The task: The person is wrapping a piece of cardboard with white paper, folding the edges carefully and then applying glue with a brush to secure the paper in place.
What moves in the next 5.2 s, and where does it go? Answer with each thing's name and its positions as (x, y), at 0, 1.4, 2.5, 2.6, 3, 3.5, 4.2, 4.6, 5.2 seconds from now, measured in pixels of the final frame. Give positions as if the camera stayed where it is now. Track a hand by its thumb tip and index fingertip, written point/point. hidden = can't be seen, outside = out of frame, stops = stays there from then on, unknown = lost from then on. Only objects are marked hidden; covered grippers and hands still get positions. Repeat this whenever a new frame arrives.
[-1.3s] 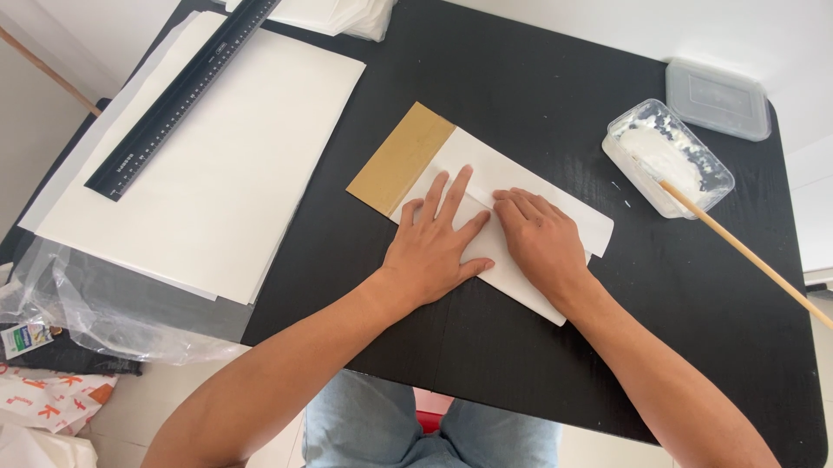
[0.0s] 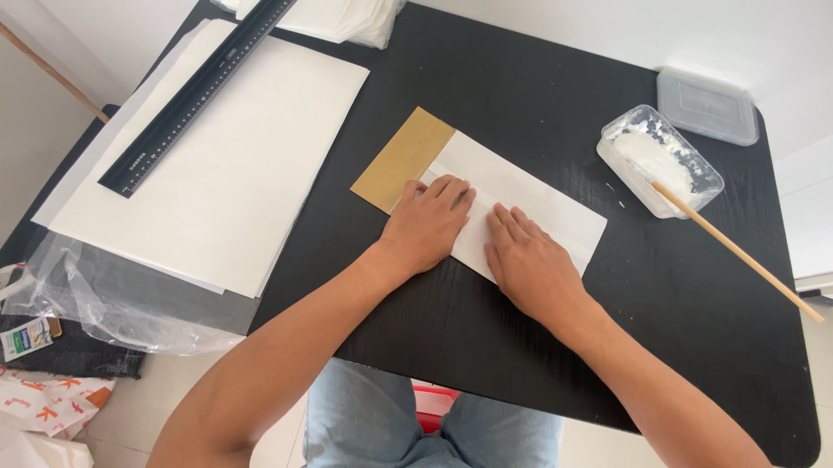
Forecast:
brown cardboard piece: (436, 185) (423, 196) stops
left hand: (464, 217)/(469, 195) (462, 224)/(467, 202) (469, 238)/(477, 208) (469, 238)/(477, 208) (470, 238)/(477, 205) (471, 237)/(479, 208) (474, 239)/(480, 198) (472, 240)/(481, 203) (474, 240)/(486, 206)
right hand: (489, 247)/(492, 217) (552, 336)/(580, 307) (505, 225)/(484, 201) (518, 225)/(487, 200) (500, 215)/(495, 201) (495, 223)/(493, 213) (496, 217)/(495, 210) (499, 222)/(494, 215) (501, 222)/(493, 218)

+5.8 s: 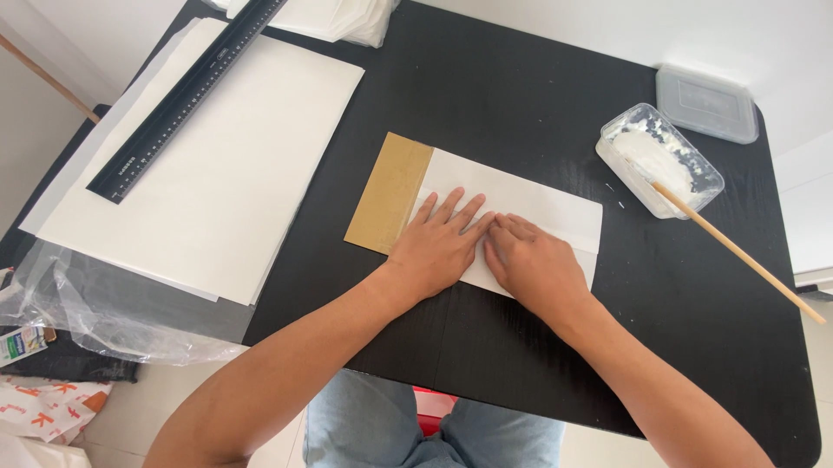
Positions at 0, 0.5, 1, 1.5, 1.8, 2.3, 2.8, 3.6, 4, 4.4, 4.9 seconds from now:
right hand: (492, 243)/(493, 228) (526, 238)/(509, 214) (500, 263)/(495, 236) (505, 272)/(537, 241) (550, 269)/(586, 263) (486, 202)/(486, 184) (441, 182)/(464, 161) (515, 223)/(551, 199) (558, 227)/(592, 208) (512, 245)/(505, 219) (506, 223)/(500, 198)

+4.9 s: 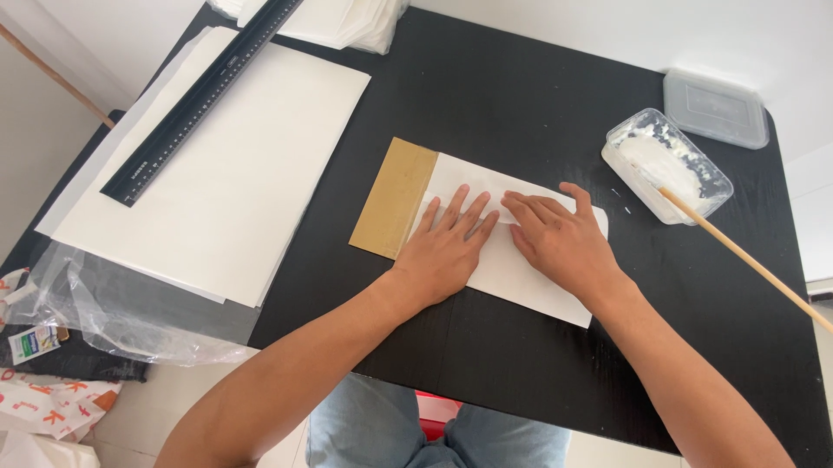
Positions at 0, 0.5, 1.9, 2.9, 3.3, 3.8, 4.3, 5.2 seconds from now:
brown cardboard piece: (422, 209) (421, 209) (423, 208) (423, 208) (423, 208) (423, 209) (422, 208) (457, 217)
left hand: (471, 245)/(496, 215) (472, 246)/(497, 210) (476, 247)/(500, 223) (475, 247)/(498, 225) (475, 247)/(499, 225) (475, 247)/(496, 227) (473, 245)/(494, 227) (475, 241)/(488, 233)
right hand: (512, 228)/(506, 203) (517, 230)/(516, 223) (509, 236)/(507, 227) (505, 228)/(538, 199) (528, 236)/(564, 211) (571, 223)/(604, 208) (539, 226)/(542, 200) (575, 215)/(574, 207)

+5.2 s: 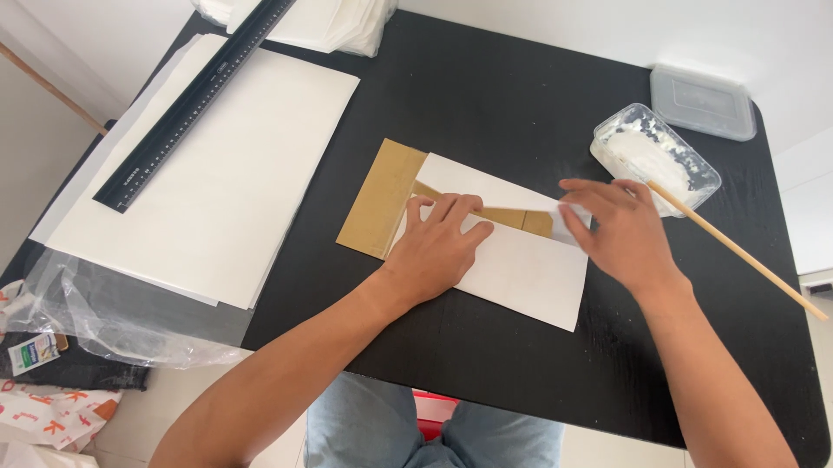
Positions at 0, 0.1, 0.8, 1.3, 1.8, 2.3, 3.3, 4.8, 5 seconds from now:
white wrapping paper sheet: (493, 241) (494, 240) (503, 222) (503, 215) (501, 220) stops
left hand: (465, 239)/(478, 231) (466, 235)/(476, 228) (492, 196)/(488, 182) (493, 197)/(483, 184) (490, 196)/(478, 188) (490, 200)/(483, 185) (493, 204)/(480, 187) (466, 224)/(468, 182) (466, 234)/(466, 186)
right hand: (564, 211)/(563, 203) (572, 190)/(574, 183) (574, 189)/(575, 170) (489, 299)/(476, 259) (433, 360)/(414, 300) (440, 349)/(418, 288) (465, 297)/(459, 241) (495, 293)/(494, 236) (525, 273)/(527, 215)

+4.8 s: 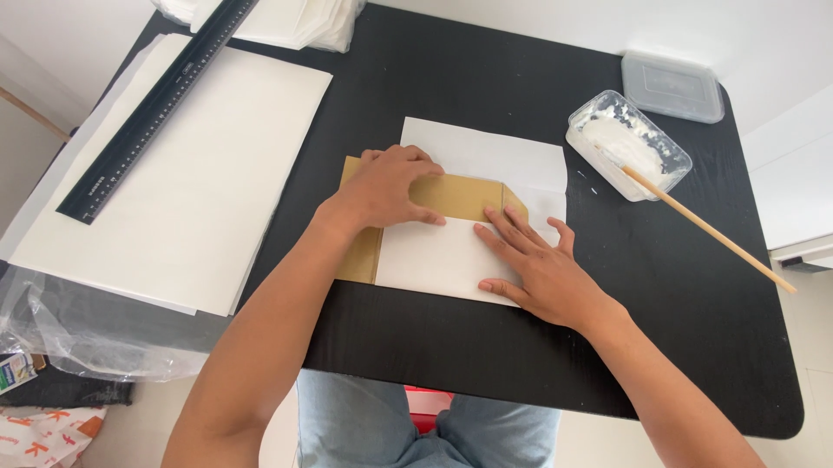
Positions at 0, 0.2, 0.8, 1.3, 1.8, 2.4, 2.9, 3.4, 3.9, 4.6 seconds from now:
white wrapping paper sheet: (476, 213) (475, 212) (476, 224) (476, 226) stops
brown cardboard piece: (424, 216) (422, 215) (421, 227) (419, 233) stops
wooden-handled glue brush: (699, 222) (699, 222) (699, 222) (699, 222) (699, 222) (699, 222) (699, 222) (699, 222) (710, 214) (736, 129)
left hand: (444, 216)/(444, 175) (445, 226)/(442, 178) (445, 237)/(443, 184) (486, 214)/(461, 189) (484, 211)/(459, 188) (481, 209)/(467, 188) (481, 210)/(462, 191) (474, 212)/(461, 192) (476, 213)/(461, 194) (465, 204)/(460, 195)
right hand: (476, 284)/(472, 227) (504, 263)/(504, 204) (490, 272)/(486, 239) (498, 272)/(490, 238) (589, 273)/(583, 252) (447, 333)/(432, 282) (447, 328)/(434, 271) (649, 243)/(619, 240) (696, 212)/(687, 200) (752, 121)/(747, 126)

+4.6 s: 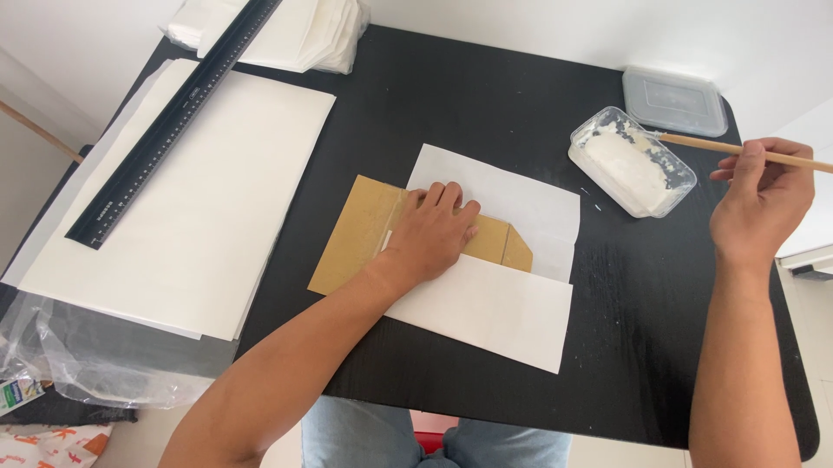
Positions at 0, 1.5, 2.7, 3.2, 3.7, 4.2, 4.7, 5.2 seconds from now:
wooden-handled glue brush: (742, 151) (715, 161) (732, 160) (741, 163) (737, 163) (665, 157) (555, 167) (564, 166)
left hand: (470, 223)/(465, 215) (465, 226)/(465, 214) (474, 228)/(469, 212) (474, 229)/(470, 214) (473, 230)/(469, 213) (475, 231)/(480, 208) stops
right hand: (758, 142)/(753, 147) (755, 154)/(750, 164) (783, 162)/(767, 169) (782, 166)/(771, 170) (769, 162)/(760, 166) (690, 157)/(682, 158) (554, 163)/(547, 157) (558, 157)/(551, 153)

